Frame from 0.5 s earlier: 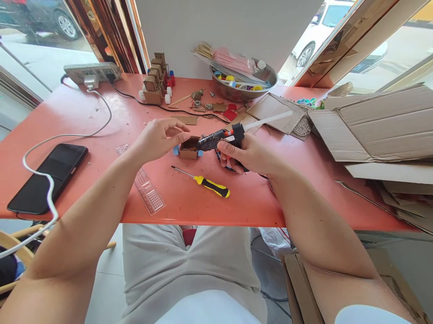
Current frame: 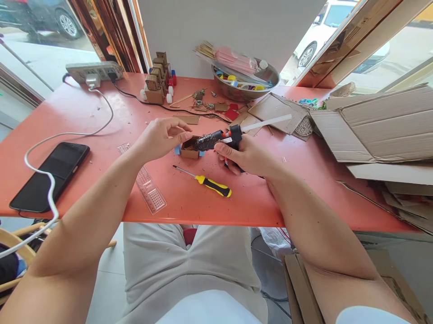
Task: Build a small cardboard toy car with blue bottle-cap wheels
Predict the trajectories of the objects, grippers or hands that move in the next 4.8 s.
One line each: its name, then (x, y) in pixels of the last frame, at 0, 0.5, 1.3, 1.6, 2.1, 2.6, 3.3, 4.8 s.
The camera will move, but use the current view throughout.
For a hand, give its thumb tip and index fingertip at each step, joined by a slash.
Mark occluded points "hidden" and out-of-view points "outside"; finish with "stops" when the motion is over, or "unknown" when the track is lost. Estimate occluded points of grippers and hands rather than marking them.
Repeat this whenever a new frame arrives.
black hot glue gun: (219, 140) (213, 140) (210, 141) (208, 144) (208, 146) (207, 147) (230, 138) (233, 142)
right hand: (201, 144)/(224, 161) (197, 146)/(220, 162) (198, 149)/(214, 156) (193, 152)/(211, 156) (196, 156)/(209, 155) (196, 157)/(210, 155) (216, 147)/(232, 152) (222, 151)/(236, 155)

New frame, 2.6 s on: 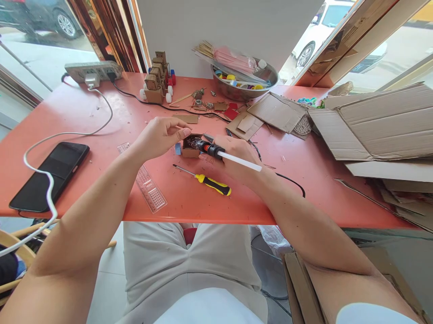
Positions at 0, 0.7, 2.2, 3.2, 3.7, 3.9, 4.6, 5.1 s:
black hot glue gun: (206, 146) (229, 137) (232, 141) (291, 100) (275, 122) (275, 123) (279, 127) (279, 127)
left hand: (195, 130)/(190, 131) (190, 131)/(190, 133) (190, 131)/(191, 132) (195, 141)/(191, 134) (191, 156)/(192, 135) (191, 158)/(193, 135) (191, 153)/(190, 134) (196, 151)/(189, 136)
right hand: (195, 156)/(209, 154) (216, 146)/(232, 151) (221, 150)/(236, 154) (260, 108)/(269, 127) (265, 128)/(277, 119) (239, 124)/(238, 114) (197, 143)/(189, 139) (197, 147)/(191, 144)

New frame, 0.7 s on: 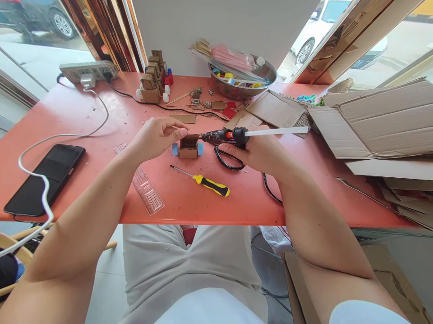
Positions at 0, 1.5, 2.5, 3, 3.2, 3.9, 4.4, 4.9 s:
black hot glue gun: (227, 137) (229, 141) (288, 98) (273, 121) (274, 122) (277, 126) stops
left hand: (187, 131)/(187, 133) (188, 131)/(189, 132) (193, 141)/(188, 134) (189, 156)/(190, 135) (189, 159)/(190, 135) (189, 153)/(188, 134) (193, 151)/(187, 136) (190, 150)/(185, 137)
right hand: (214, 146)/(230, 151) (219, 150)/(234, 154) (258, 107)/(267, 126) (264, 127)/(276, 117) (237, 123)/(236, 113) (195, 144)/(186, 140) (194, 148)/(188, 145) (195, 148)/(191, 149)

